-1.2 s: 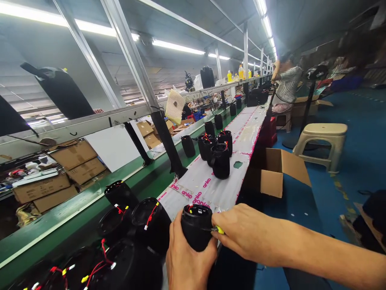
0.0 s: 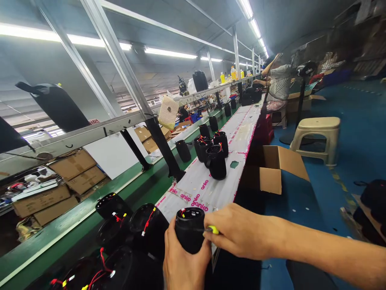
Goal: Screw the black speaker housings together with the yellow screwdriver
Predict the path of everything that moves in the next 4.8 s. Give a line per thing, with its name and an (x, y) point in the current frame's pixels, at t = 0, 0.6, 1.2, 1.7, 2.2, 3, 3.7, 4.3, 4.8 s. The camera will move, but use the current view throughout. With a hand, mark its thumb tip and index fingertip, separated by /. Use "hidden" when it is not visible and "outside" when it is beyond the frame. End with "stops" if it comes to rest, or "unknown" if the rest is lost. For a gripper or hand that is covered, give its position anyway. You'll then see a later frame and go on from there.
black cylindrical speaker housing: (190, 232) (190, 243) (187, 237) (186, 237) (186, 237) (185, 237) (182, 237) (188, 240) (187, 237)
yellow and black screwdriver: (213, 230) (210, 220) (208, 232) (208, 233) (208, 234) (209, 236) (204, 238) (217, 230) (211, 237)
left hand: (198, 230)/(178, 216) (197, 241)/(187, 217) (198, 232)/(184, 213) (197, 234)/(183, 214) (197, 232)/(182, 215) (197, 234)/(181, 216) (197, 233)/(175, 217) (193, 239)/(178, 220) (198, 235)/(175, 215)
right hand: (208, 233)/(212, 233) (205, 230)/(198, 222) (210, 234)/(212, 235) (210, 236)/(212, 236) (212, 236)/(211, 236) (210, 237)/(211, 235) (214, 237)/(215, 239) (212, 237)/(210, 231) (210, 241)/(214, 235)

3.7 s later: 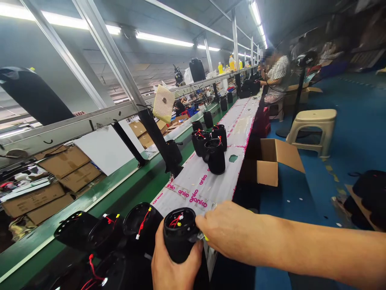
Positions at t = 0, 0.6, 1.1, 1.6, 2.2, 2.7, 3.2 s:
black cylindrical speaker housing: (181, 238) (187, 240) (186, 237) (189, 239) (190, 239) (182, 237) (189, 238)
yellow and black screwdriver: (205, 237) (219, 228) (212, 236) (215, 238) (215, 241) (212, 234) (212, 237)
right hand: (216, 235)/(217, 238) (213, 236)/(211, 230) (212, 240)/(215, 233) (214, 242)/(216, 238) (217, 242)/(217, 238) (211, 244)/(211, 239) (211, 240)/(216, 237)

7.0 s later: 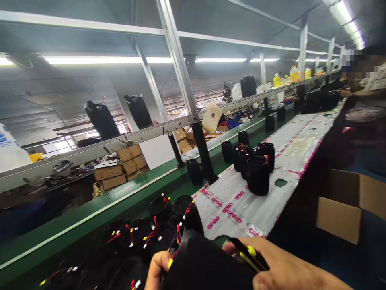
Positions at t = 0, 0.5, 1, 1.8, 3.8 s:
black cylindrical speaker housing: (208, 264) (218, 253) (225, 245) (215, 240) (233, 260)
yellow and black screwdriver: (251, 256) (259, 254) (266, 252) (237, 243) (244, 255)

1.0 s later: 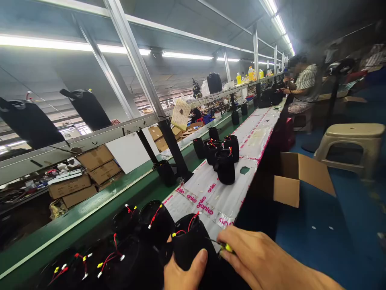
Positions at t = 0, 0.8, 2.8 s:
black cylindrical speaker housing: (194, 248) (187, 245) (201, 262)
yellow and black screwdriver: (227, 247) (205, 243) (212, 253)
left hand: (199, 246)/(188, 240) (194, 243)/(182, 237) (206, 258)/(202, 246)
right hand: (231, 252)/(225, 256) (217, 247)/(212, 253) (226, 253)/(223, 259)

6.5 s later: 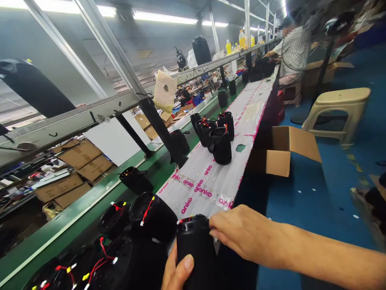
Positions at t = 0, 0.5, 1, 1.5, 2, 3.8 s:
right hand: (213, 231)/(220, 236) (213, 236)/(219, 238) (217, 237)/(223, 241) (218, 237)/(224, 241) (217, 237)/(223, 242) (213, 232)/(207, 220)

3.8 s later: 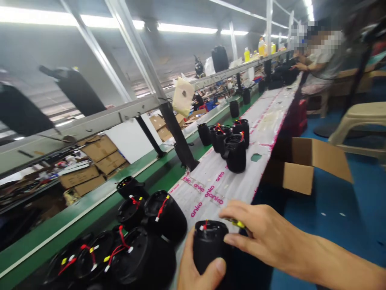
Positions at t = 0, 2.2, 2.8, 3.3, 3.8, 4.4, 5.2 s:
black cylindrical speaker housing: (131, 189) (236, 220) (226, 231) (229, 241) (226, 245) (209, 239) (215, 231)
yellow and black screwdriver: (240, 226) (281, 217) (301, 223) (251, 219) (256, 214) (226, 233) hidden
right hand: (226, 236)/(219, 224) (290, 253)/(240, 209) (285, 218)/(271, 222) (241, 234)/(227, 210) (237, 222)/(236, 209) (231, 237)/(234, 243) (235, 231)/(238, 236)

